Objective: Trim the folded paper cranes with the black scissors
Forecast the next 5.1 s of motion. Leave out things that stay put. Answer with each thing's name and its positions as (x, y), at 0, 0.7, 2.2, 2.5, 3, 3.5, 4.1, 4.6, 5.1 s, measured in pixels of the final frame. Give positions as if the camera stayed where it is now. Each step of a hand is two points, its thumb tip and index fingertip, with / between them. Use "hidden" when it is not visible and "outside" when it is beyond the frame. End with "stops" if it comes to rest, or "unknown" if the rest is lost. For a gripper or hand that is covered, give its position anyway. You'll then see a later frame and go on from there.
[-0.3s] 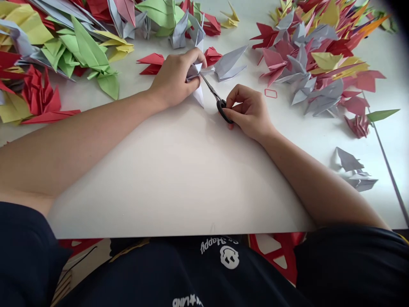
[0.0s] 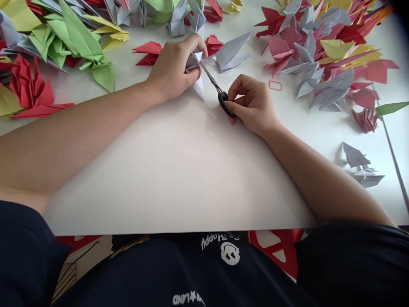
black-handled scissors: (219, 90) (220, 92) (219, 92) (219, 90) (222, 88) (223, 86) (226, 83) (229, 82) (224, 85)
pale gray paper crane: (197, 66) (197, 64) (197, 62) (196, 65) (194, 61) (193, 48) (198, 40) (196, 32) (194, 34)
left hand: (205, 69)/(219, 61) (203, 70)/(212, 59) (199, 72)/(205, 57) (205, 67)/(211, 59) (201, 68)/(202, 48) (207, 52)/(206, 26) (197, 20)/(205, 4) (207, 33)/(212, 8) (205, 31)/(206, 16)
right hand: (215, 110)/(234, 101) (215, 110)/(236, 102) (215, 110)/(234, 102) (215, 108)/(233, 101) (219, 100)/(235, 95) (221, 97)/(238, 94) (222, 97)/(238, 92) (225, 93)/(241, 90) (221, 99)/(237, 93)

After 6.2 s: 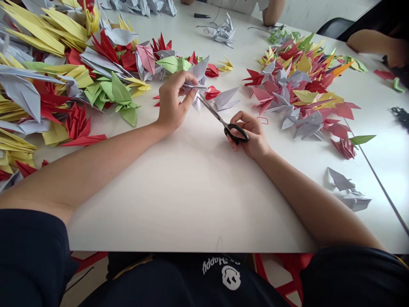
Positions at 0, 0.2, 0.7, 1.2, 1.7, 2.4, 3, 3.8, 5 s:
pale gray paper crane: (197, 84) (199, 90) (200, 91) (200, 93) (201, 93) (201, 94) (200, 99) (199, 97) (194, 80)
left hand: (199, 88)/(201, 84) (204, 91)/(205, 91) (205, 96)/(207, 91) (200, 95)/(205, 94) (203, 96)/(207, 95) (202, 99)/(205, 96) (205, 98)/(207, 99) (203, 99)/(207, 99) (195, 79)/(193, 78)

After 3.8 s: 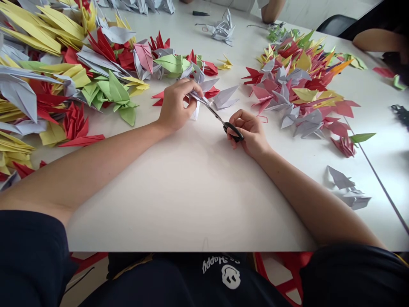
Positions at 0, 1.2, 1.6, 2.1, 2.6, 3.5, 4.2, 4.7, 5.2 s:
black-handled scissors: (224, 123) (226, 118) (222, 122) (222, 122) (220, 123) (215, 126) (226, 114) (237, 107) (222, 115)
pale gray paper crane: (198, 96) (192, 79) (195, 79) (197, 80) (197, 81) (199, 100) (196, 85) (192, 82) (197, 85)
left hand: (202, 98)/(205, 98) (193, 78)/(192, 77) (196, 80)/(192, 83) (199, 80)/(194, 82) (199, 83)/(193, 83) (206, 100)/(201, 100) (196, 85)/(194, 87) (189, 78)/(189, 81) (197, 84)/(196, 84)
right hand: (226, 129)/(232, 127) (227, 127)/(234, 124) (223, 129)/(231, 127) (221, 129)/(232, 127) (220, 134)/(229, 129) (218, 134)/(227, 129) (230, 118)/(237, 117) (232, 119)/(240, 104) (222, 129)/(224, 116)

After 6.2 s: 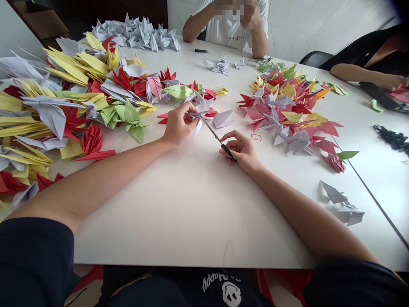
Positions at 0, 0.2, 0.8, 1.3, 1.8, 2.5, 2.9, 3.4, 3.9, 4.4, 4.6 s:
left hand: (202, 117)/(199, 114) (202, 116)/(197, 114) (202, 116)/(200, 113) (201, 116)/(200, 115) (201, 118)/(201, 115) (201, 118)/(203, 116) (203, 119)/(203, 114) (204, 119)/(205, 114) (203, 118)/(203, 112) (198, 110)/(198, 106) (199, 111)/(199, 107)

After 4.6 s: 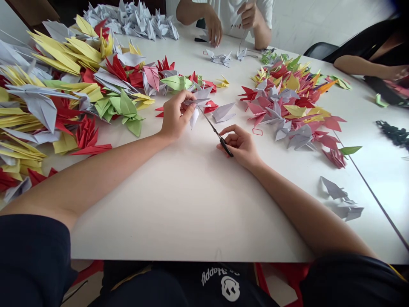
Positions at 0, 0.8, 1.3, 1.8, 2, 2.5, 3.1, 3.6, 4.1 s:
pale gray paper crane: (197, 102) (199, 106) (201, 112) (203, 117) (204, 118) stops
left hand: (199, 103)/(199, 99) (201, 107)/(200, 105) (203, 109)/(200, 111) (202, 109)/(202, 114) (202, 109)/(202, 114) (202, 110)/(203, 116) (205, 108)/(205, 116) (204, 107)/(208, 116) (201, 113)/(209, 116)

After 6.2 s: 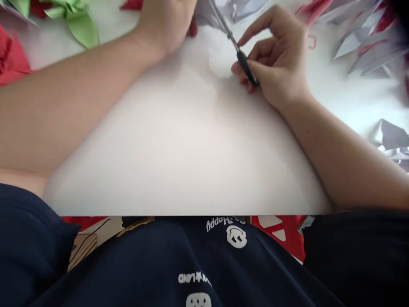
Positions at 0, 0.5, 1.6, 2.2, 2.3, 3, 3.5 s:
black-handled scissors: (238, 49) (238, 44) (237, 37) (239, 34) (240, 33) (237, 38) (254, 18)
pale gray paper crane: (208, 12) outside outside outside outside outside outside
left hand: outside/(207, 3) outside outside outside outside outside outside
right hand: (232, 65)/(243, 47) (231, 60)/(240, 47) (231, 57)/(241, 45) (232, 57)/(243, 43) (233, 56)/(245, 41) (232, 58)/(241, 43) (243, 39)/(256, 29)

